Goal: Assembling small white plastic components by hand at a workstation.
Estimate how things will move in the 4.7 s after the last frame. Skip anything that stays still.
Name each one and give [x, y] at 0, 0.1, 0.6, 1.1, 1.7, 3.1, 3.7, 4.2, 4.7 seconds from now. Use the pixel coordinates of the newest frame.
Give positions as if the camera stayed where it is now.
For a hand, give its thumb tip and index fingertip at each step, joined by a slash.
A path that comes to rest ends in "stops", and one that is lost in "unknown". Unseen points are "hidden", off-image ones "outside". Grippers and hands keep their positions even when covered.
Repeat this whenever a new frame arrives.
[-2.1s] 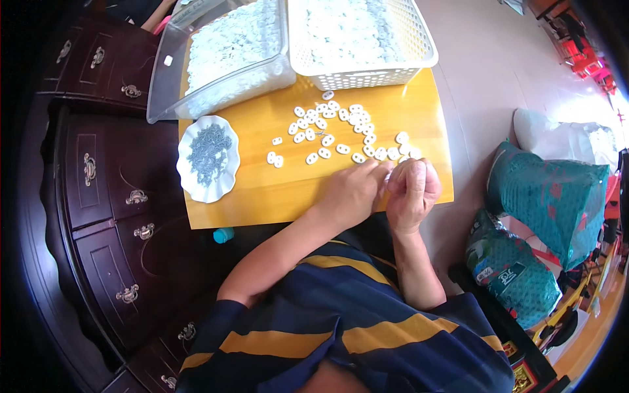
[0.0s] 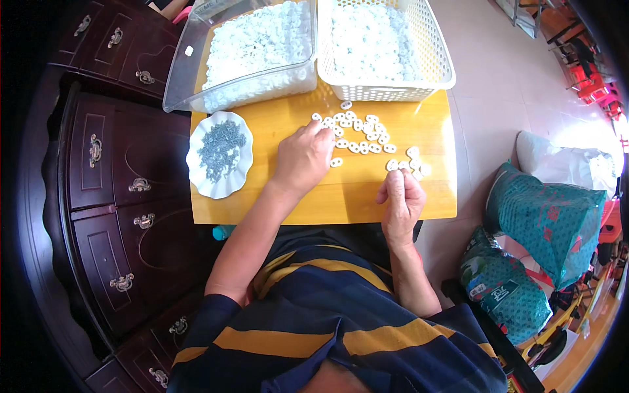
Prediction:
small white plastic plunger insert: [292, 144] [292, 144] [292, 144] [292, 144] hidden hidden [333, 184] [333, 186] [351, 176]
left hand: [331, 141]/[329, 141] [330, 141]/[326, 140] [299, 171]/[299, 170] [289, 181]/[290, 178] [275, 180]/[277, 178] [305, 180]/[302, 169] [321, 180]/[317, 166] [325, 183]/[320, 170] [326, 178]/[329, 157]
right hand: [395, 173]/[385, 193] [391, 174]/[380, 192] [361, 169]/[365, 165] [332, 153]/[331, 145] [293, 154]/[292, 146] [325, 184]/[325, 180] [337, 184]/[342, 180] [336, 184]/[342, 181] [351, 177]/[359, 172]

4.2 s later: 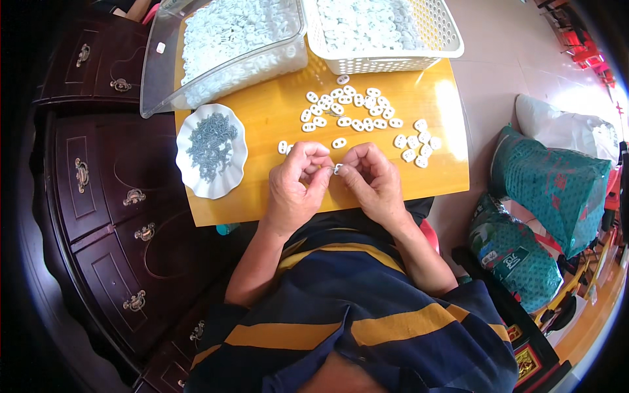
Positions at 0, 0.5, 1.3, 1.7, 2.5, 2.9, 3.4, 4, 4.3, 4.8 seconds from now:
small white plastic plunger insert: [338, 169] [357, 157] [368, 147] [367, 148] [357, 155] [353, 157] [348, 161] stops
white oval two-hole cord lock shell: [339, 143] [339, 143] [340, 148] [341, 150] [324, 151] [318, 146] [333, 154] [340, 158] [341, 161] [344, 157]
left hand: [329, 167]/[323, 154] [330, 162]/[331, 139] [341, 144]/[339, 138] [341, 154]/[340, 150] [324, 155]/[332, 144] [319, 147]/[322, 135] [333, 161]/[334, 144] [335, 164]/[336, 150] stops
right hand: [341, 167]/[348, 162] [358, 158]/[365, 152] [374, 147]/[376, 134] [373, 148]/[375, 135] [363, 156]/[363, 142] [358, 159]/[359, 145] [353, 160]/[353, 148] [349, 164]/[347, 153] [344, 166]/[344, 160] [349, 161]/[346, 159]

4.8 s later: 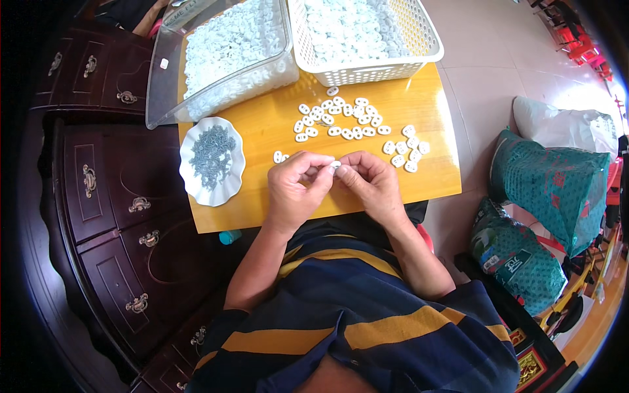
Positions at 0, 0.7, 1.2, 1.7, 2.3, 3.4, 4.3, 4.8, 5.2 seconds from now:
white oval two-hole cord lock shell: [335, 164] [341, 166] [330, 168] [328, 168] [370, 171] [410, 163] [394, 160] hidden hidden
left hand: [329, 167]/[329, 162] [344, 172]/[347, 151] [333, 169]/[335, 152] [332, 172]/[332, 156] [359, 181]/[362, 156] [351, 180]/[354, 150] [348, 204]/[350, 199] [338, 176]/[342, 164] [352, 173]/[351, 152]
right hand: [340, 168]/[337, 167] [348, 164]/[341, 165] [340, 158]/[332, 168] [338, 161]/[331, 167] [380, 168]/[374, 173] [419, 155]/[423, 159] [398, 162]/[404, 165] [372, 173]/[378, 176] [376, 172]/[382, 174]

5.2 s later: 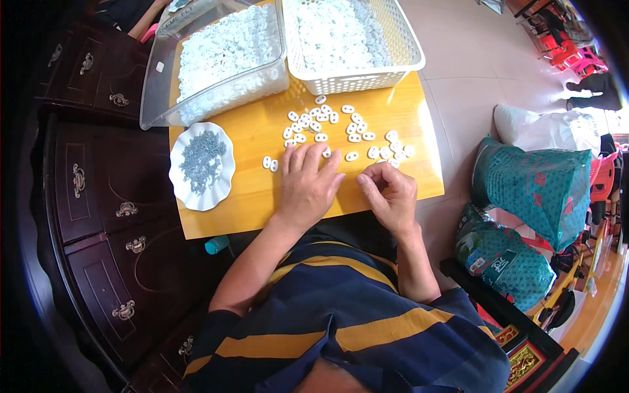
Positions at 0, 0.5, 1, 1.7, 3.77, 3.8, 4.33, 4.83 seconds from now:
small white plastic plunger insert: [340, 168] [344, 182] [348, 196] [356, 176] hidden hidden [360, 198] [352, 195]
left hand: [338, 178]/[338, 157] [351, 218]/[350, 201] [341, 198]/[344, 196] [322, 160]/[324, 142] [345, 178]/[339, 176] [347, 179]/[341, 176] [354, 193]/[352, 188] [349, 188]/[343, 187]
right hand: [362, 176]/[368, 178] [365, 174]/[370, 176] [362, 180]/[365, 179] [362, 174]/[360, 175] [350, 181]/[343, 178] [352, 182]/[344, 179] [362, 184]/[356, 189] [355, 188]/[350, 190]

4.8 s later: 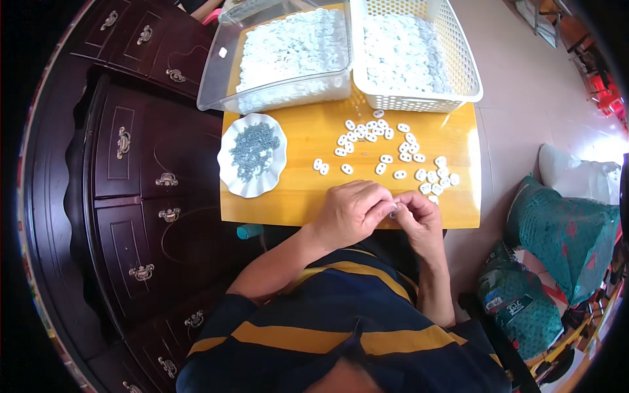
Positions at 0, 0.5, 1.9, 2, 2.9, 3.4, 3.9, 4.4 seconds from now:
small white plastic plunger insert: [393, 212] [397, 206] [392, 201] [391, 201] [398, 198] [403, 195] [396, 196] [394, 197]
left hand: [393, 205]/[387, 203] [279, 158]/[277, 152] [381, 200]/[382, 196] [381, 200]/[381, 196] [365, 193]/[369, 180] [369, 198]/[374, 189] [366, 199]/[369, 195] [372, 193]/[376, 182]
right hand: [397, 206]/[393, 206] [399, 203]/[397, 202] [397, 198]/[395, 193] [397, 198]/[394, 193] [403, 197]/[406, 191] [409, 194]/[409, 186] [403, 195]/[403, 188] [400, 197]/[400, 189]

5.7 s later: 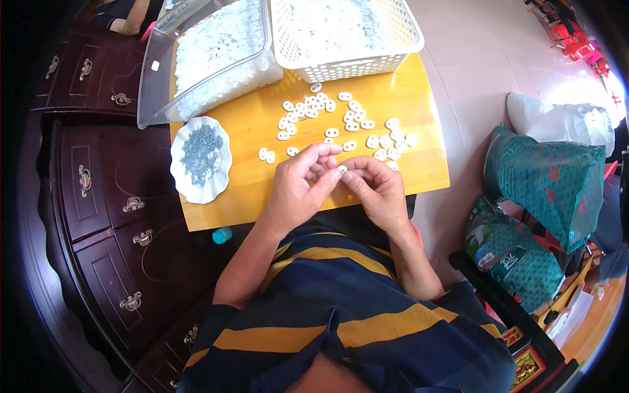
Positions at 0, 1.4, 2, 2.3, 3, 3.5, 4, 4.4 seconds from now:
white oval two-hole cord lock shell: [341, 169] [346, 169] [344, 173] [342, 174] [443, 204] hidden hidden hidden
left hand: [338, 174]/[339, 156] [347, 173]/[347, 157] [346, 177]/[348, 163] [345, 178]/[346, 164] [383, 203]/[392, 173] [402, 215]/[413, 191] [398, 207]/[401, 166] [397, 224]/[411, 207]
right hand: [345, 176]/[343, 169] [357, 166]/[355, 156] [355, 165]/[352, 154] [353, 167]/[352, 156] [451, 196]/[444, 190] [418, 185]/[403, 175] [413, 183]/[400, 169] [409, 187]/[397, 181]

